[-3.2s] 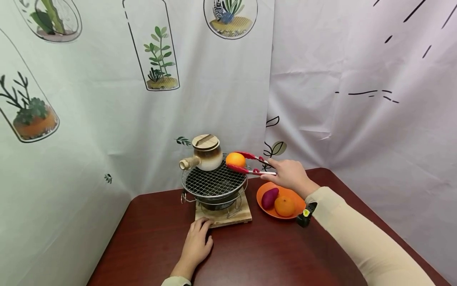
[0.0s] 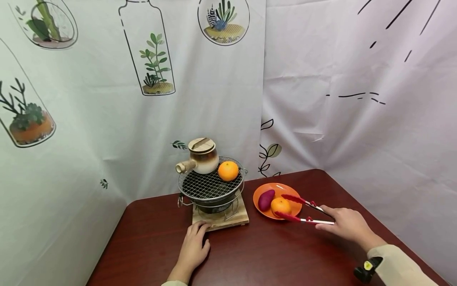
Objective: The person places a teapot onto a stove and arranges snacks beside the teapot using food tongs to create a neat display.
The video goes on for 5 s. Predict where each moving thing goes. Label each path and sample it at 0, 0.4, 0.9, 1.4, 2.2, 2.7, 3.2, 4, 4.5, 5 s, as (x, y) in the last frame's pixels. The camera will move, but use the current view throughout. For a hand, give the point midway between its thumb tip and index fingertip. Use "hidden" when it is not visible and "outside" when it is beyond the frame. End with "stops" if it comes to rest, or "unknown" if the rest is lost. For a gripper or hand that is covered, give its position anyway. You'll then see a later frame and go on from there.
red-tipped metal food tongs: (311, 211) (308, 214) (306, 212) (303, 208) (300, 205) (299, 205) (301, 194) (303, 198) (303, 202) (301, 198)
orange: (281, 207) (279, 207) (276, 206) (273, 202) (272, 206) (281, 198) (278, 190) (284, 197) (283, 194) (280, 189)
right hand: (319, 220) (316, 222) (313, 219) (311, 216) (308, 212) (306, 211) (307, 202) (310, 205) (310, 209) (307, 204)

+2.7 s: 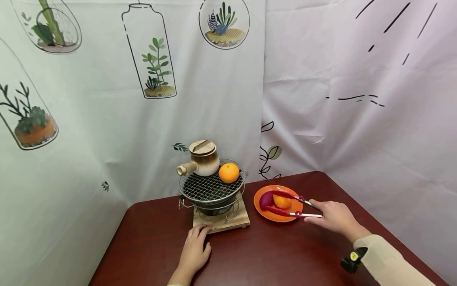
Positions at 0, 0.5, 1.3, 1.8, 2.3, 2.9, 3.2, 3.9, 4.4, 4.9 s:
red-tipped metal food tongs: (299, 207) (302, 196) (304, 199) (304, 204) (302, 200) (301, 199) (301, 199) (302, 204) (304, 206) (310, 208)
orange: (282, 200) (278, 191) (283, 198) (282, 195) (279, 189) (278, 188) (278, 190) (280, 198) (286, 202) (286, 201)
right hand: (307, 212) (308, 204) (310, 207) (311, 211) (308, 206) (307, 205) (307, 206) (308, 211) (311, 212) (318, 215)

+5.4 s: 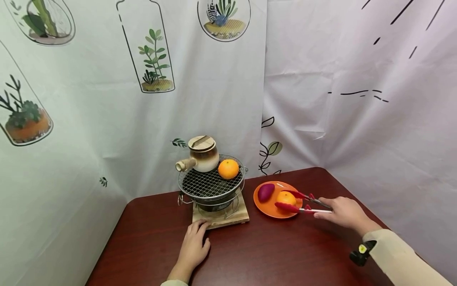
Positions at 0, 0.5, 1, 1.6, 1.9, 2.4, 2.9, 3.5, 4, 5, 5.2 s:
red-tipped metal food tongs: (309, 203) (300, 197) (293, 195) (291, 198) (296, 198) (305, 190) (299, 189) (295, 184) (289, 171) (263, 171) (260, 174)
orange: (286, 200) (275, 195) (262, 193) (270, 194) (270, 194) (270, 194) (270, 180) (268, 173) (257, 160) (228, 163) (223, 167)
right hand: (317, 210) (308, 203) (301, 201) (298, 203) (304, 202) (311, 198) (304, 193) (300, 189) (295, 177) (270, 179) (265, 181)

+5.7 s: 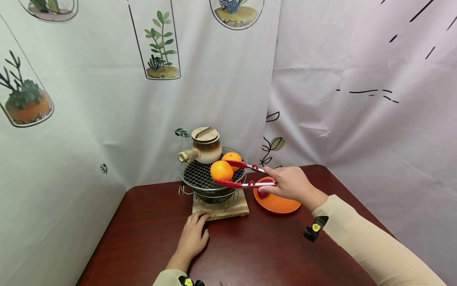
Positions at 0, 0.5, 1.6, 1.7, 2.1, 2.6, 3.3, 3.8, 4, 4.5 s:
red-tipped metal food tongs: (253, 176) (249, 177) (266, 168) (273, 166) (291, 170) (290, 189) (288, 193) stops
orange: (221, 172) (218, 175) (209, 173) stops
right hand: (260, 181) (255, 182) (271, 174) (279, 174) (296, 175) (295, 194) (293, 198) stops

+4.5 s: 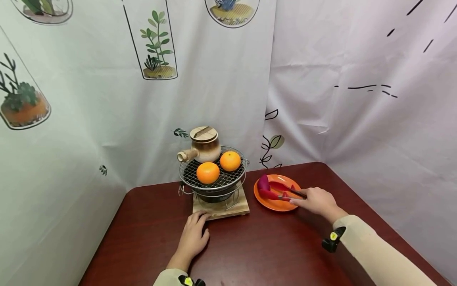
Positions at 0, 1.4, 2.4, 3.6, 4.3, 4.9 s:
red-tipped metal food tongs: (288, 193) (289, 164) (257, 165) (232, 188) (231, 184) (236, 182)
purple sweet potato: (264, 185) (261, 151) (219, 153) (197, 180) (196, 177) (204, 175)
right hand: (294, 199) (293, 170) (265, 172) (238, 193) (235, 188) (241, 188)

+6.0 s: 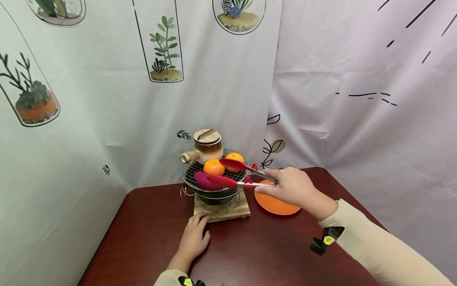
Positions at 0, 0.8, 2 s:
red-tipped metal food tongs: (251, 176) (304, 170) (321, 193)
right hand: (258, 181) (308, 176) (326, 205)

